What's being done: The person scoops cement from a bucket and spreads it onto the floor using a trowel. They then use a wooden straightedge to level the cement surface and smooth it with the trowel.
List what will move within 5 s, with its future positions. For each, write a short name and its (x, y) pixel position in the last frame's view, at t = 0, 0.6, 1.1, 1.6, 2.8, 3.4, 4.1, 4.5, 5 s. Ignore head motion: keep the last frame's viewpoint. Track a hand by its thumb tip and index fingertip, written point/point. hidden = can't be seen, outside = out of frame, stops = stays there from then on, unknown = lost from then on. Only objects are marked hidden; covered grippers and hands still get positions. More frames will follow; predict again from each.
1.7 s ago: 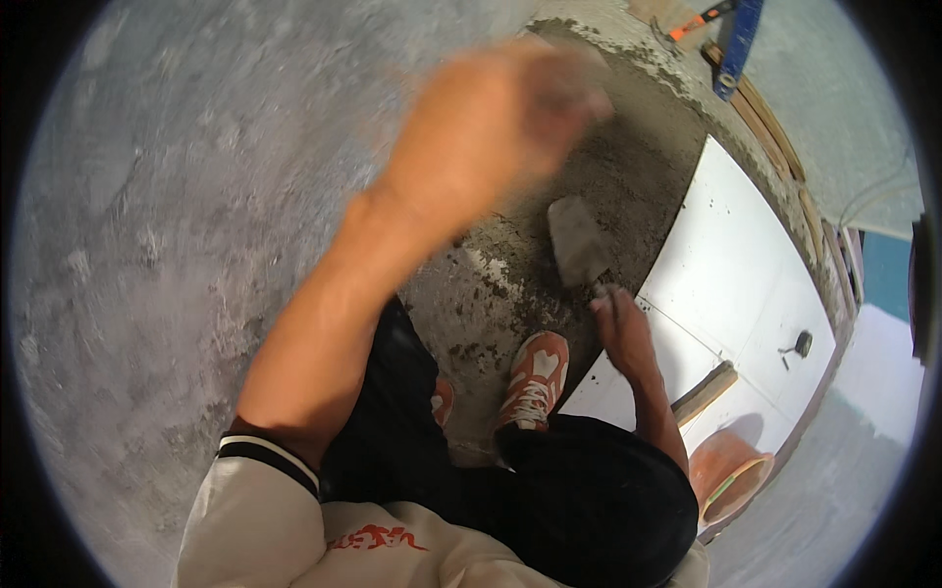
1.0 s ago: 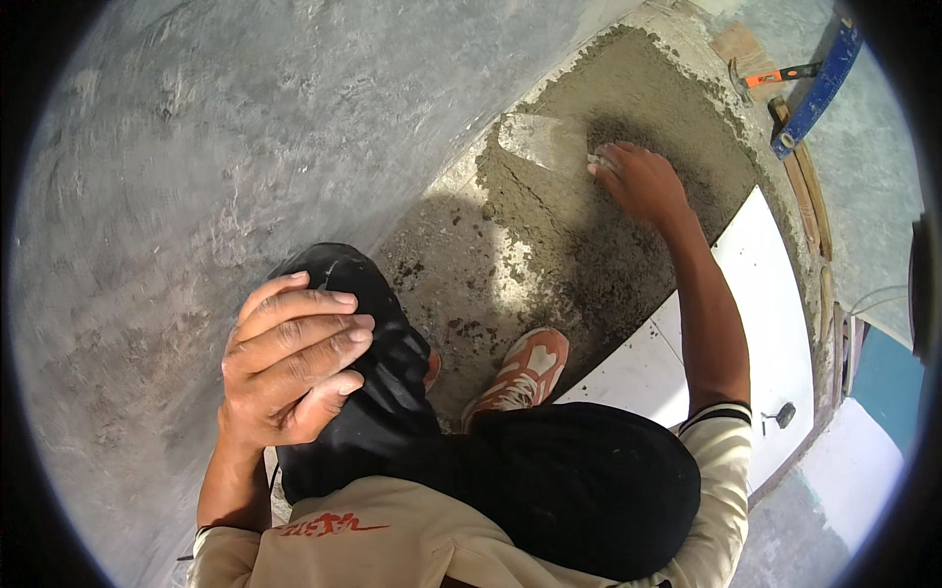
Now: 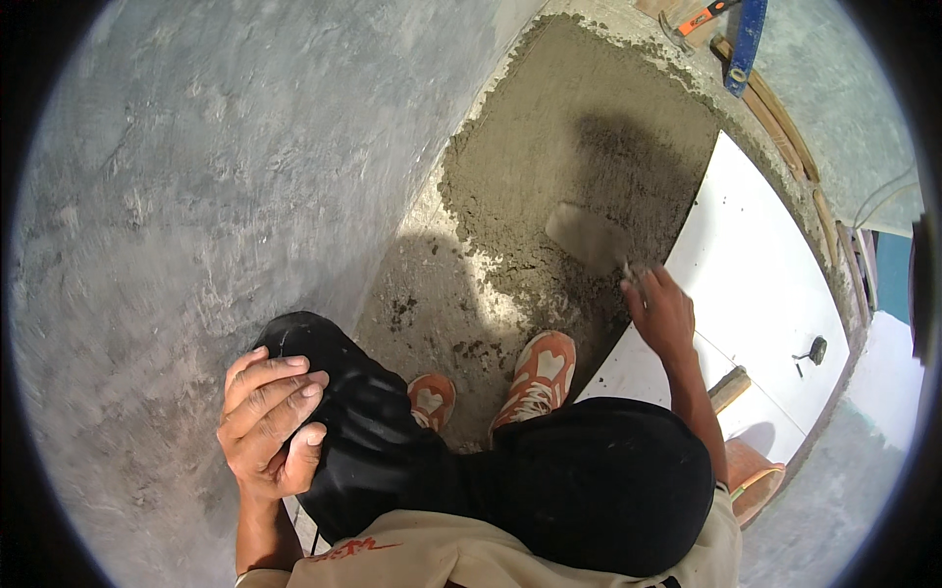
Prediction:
metal trowel with wooden handle: (589, 238) (584, 90) (569, 51) (479, 223) (453, 258) (546, 116) (531, 100) (536, 113) (526, 109)
right hand: (628, 287)/(638, 271) (618, 113)/(627, 117) (602, 64)/(618, 75) (530, 242)/(545, 235) (501, 292)/(518, 280) (583, 142)/(598, 146) (573, 120)/(588, 124) (580, 136)/(593, 142) (572, 130)/(585, 134)

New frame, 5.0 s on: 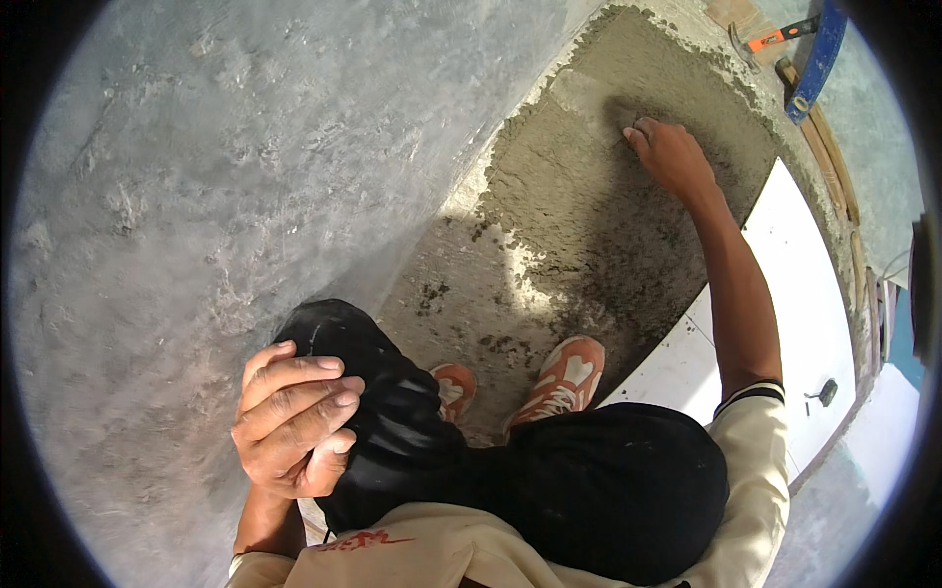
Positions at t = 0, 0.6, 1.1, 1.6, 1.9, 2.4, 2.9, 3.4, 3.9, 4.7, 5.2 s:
metal trowel with wooden handle: (586, 101) (577, 153) (571, 112) (600, 90) (553, 153) (602, 84) (588, 130) (553, 142) (637, 110) (644, 176) (672, 147)
left hand: (357, 438)/(345, 398) (359, 432)/(347, 397) (359, 431)/(349, 398) (357, 430)/(346, 394) (354, 437)/(343, 395) (359, 432)/(347, 397) (357, 437)/(354, 400) (353, 433)/(344, 395) (351, 417)/(344, 388) stops
right hand: (632, 132)/(643, 137) (622, 187)/(633, 188) (613, 135)/(628, 141) (635, 121)/(649, 130) (592, 185)/(608, 187) (641, 110)/(656, 118) (619, 163)/(633, 170) (591, 176)/(609, 179) (675, 147)/(685, 153) (677, 219)/(683, 220) (695, 186)/(703, 194)

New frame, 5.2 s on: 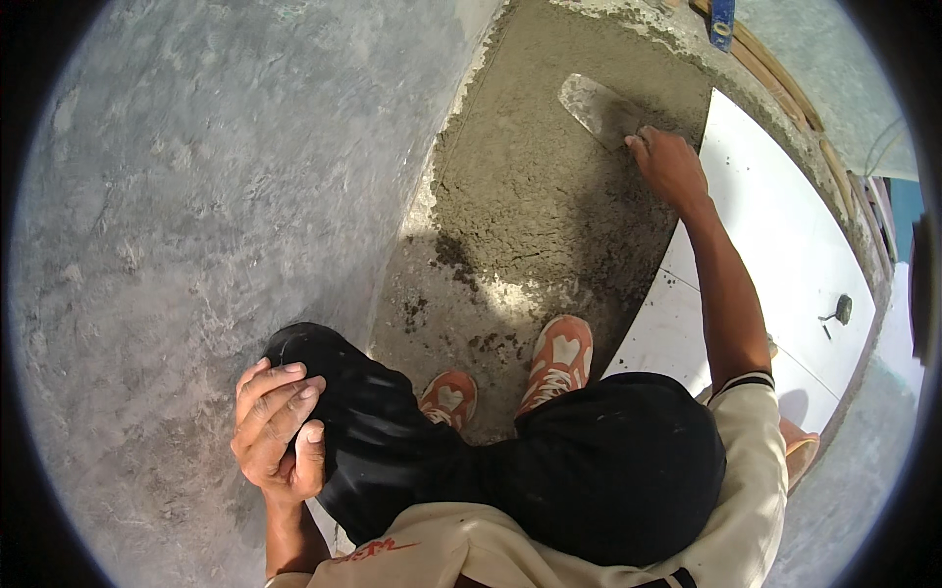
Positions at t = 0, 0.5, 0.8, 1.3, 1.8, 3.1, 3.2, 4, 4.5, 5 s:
metal trowel with wooden handle: (599, 112) (580, 135) (554, 172) (617, 168) (578, 225) (614, 204) (621, 200) (572, 210) (618, 147) (541, 205)
right hand: (631, 141)/(645, 147) (618, 163)/(632, 164) (592, 200)/(608, 202) (651, 206)/(660, 209) (602, 273)/(614, 274) (641, 249)/(644, 257) (642, 246)/(646, 255) (619, 248)/(626, 247) (647, 183)/(652, 191) (588, 219)/(597, 221)

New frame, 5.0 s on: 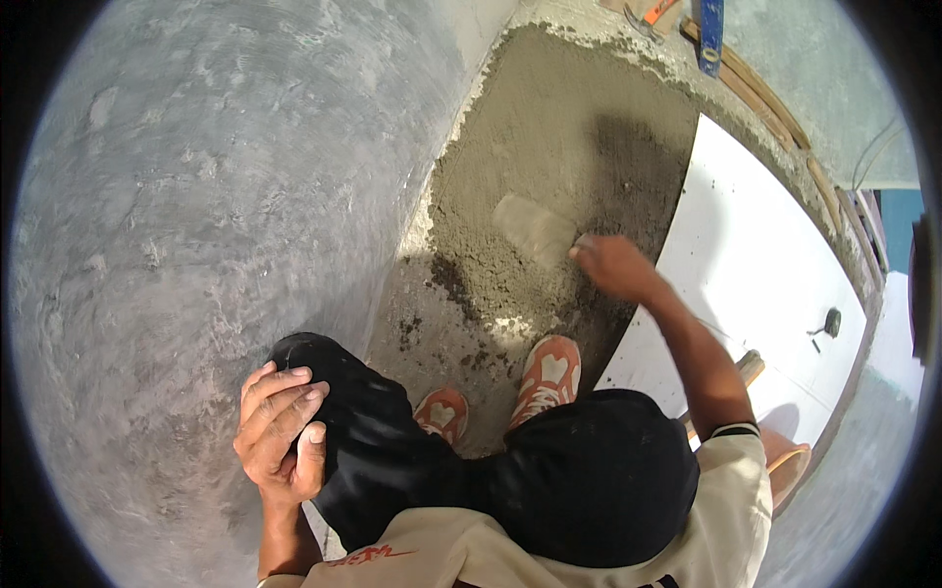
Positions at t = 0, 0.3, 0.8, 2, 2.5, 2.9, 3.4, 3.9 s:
metal trowel with wooden handle: (536, 229) (583, 138) (614, 115) (593, 316) (650, 312) (603, 324) (609, 297) (632, 219)
left hand: (327, 420)/(319, 394) (331, 420)/(324, 394) (332, 419)/(323, 394) (307, 416)/(307, 380) stops
right hand: (581, 244)/(589, 246) (597, 172)/(607, 178) (632, 149)/(641, 154) (604, 366)/(616, 369) (644, 360)/(655, 365) (605, 368)/(601, 373) (601, 343)/(598, 350) (624, 269)/(623, 280)

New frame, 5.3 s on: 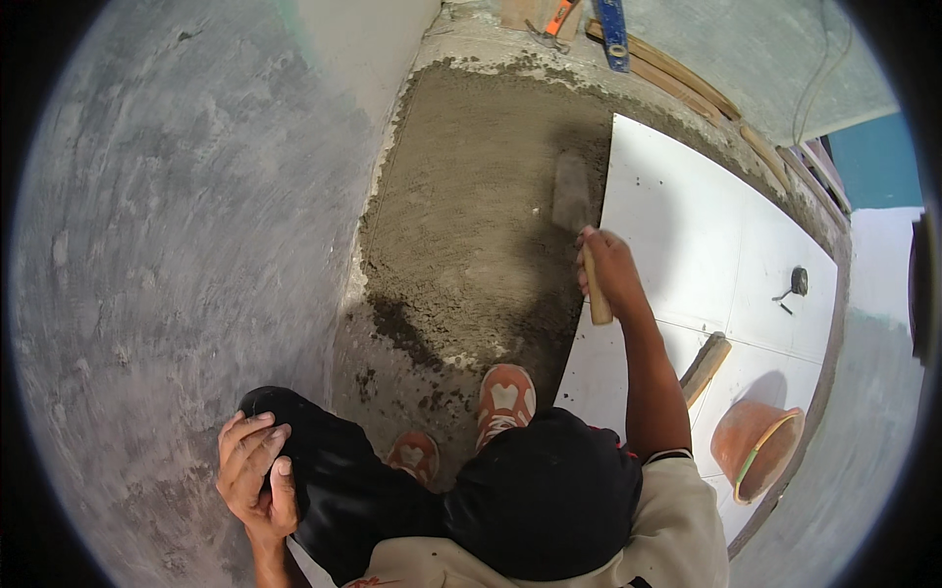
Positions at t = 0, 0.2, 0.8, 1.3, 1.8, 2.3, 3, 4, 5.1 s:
metal trowel with wooden handle: (571, 194) (578, 150) (454, 95) (611, 211) (552, 312) (554, 348) (651, 177) (490, 133) (427, 188)
right hand: (587, 229)/(581, 246) (587, 180)/(579, 194) (458, 115)/(466, 127) (632, 251)/(623, 262) (576, 356)/(569, 366) (580, 387)/(570, 398) (639, 185)/(625, 188) (519, 156)/(535, 151) (462, 193)/(477, 193)

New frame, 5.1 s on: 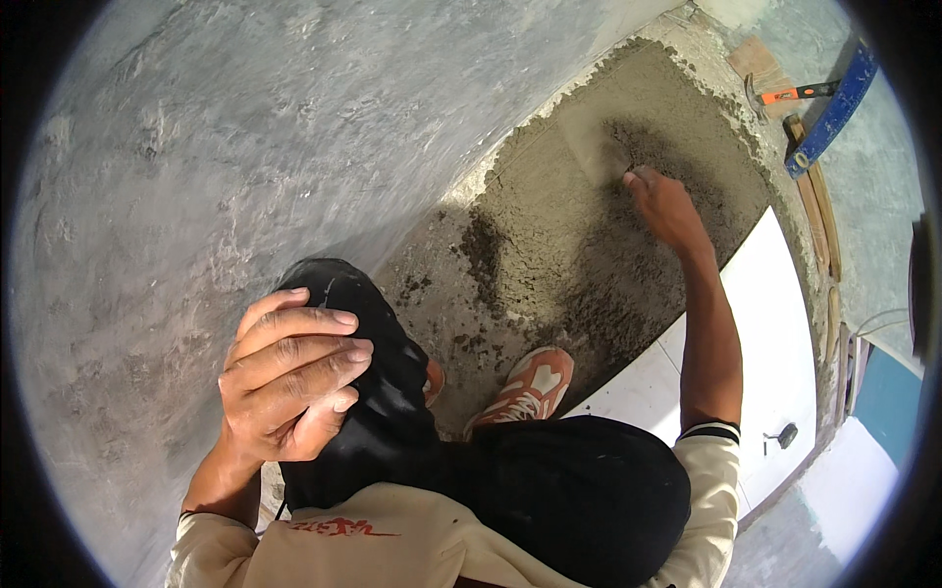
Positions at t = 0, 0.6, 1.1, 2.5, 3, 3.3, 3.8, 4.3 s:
metal trowel with wooden handle: (595, 146) (552, 187) (579, 183) (674, 67) (679, 70) (662, 77) (651, 83) (655, 108)
right hand: (628, 177)/(633, 183) (606, 207)/(613, 208) (613, 222)/(623, 227) (693, 91)/(701, 100) (697, 95)/(707, 102) (685, 103)/(695, 110) (679, 113)/(687, 120) (679, 143)/(685, 147)

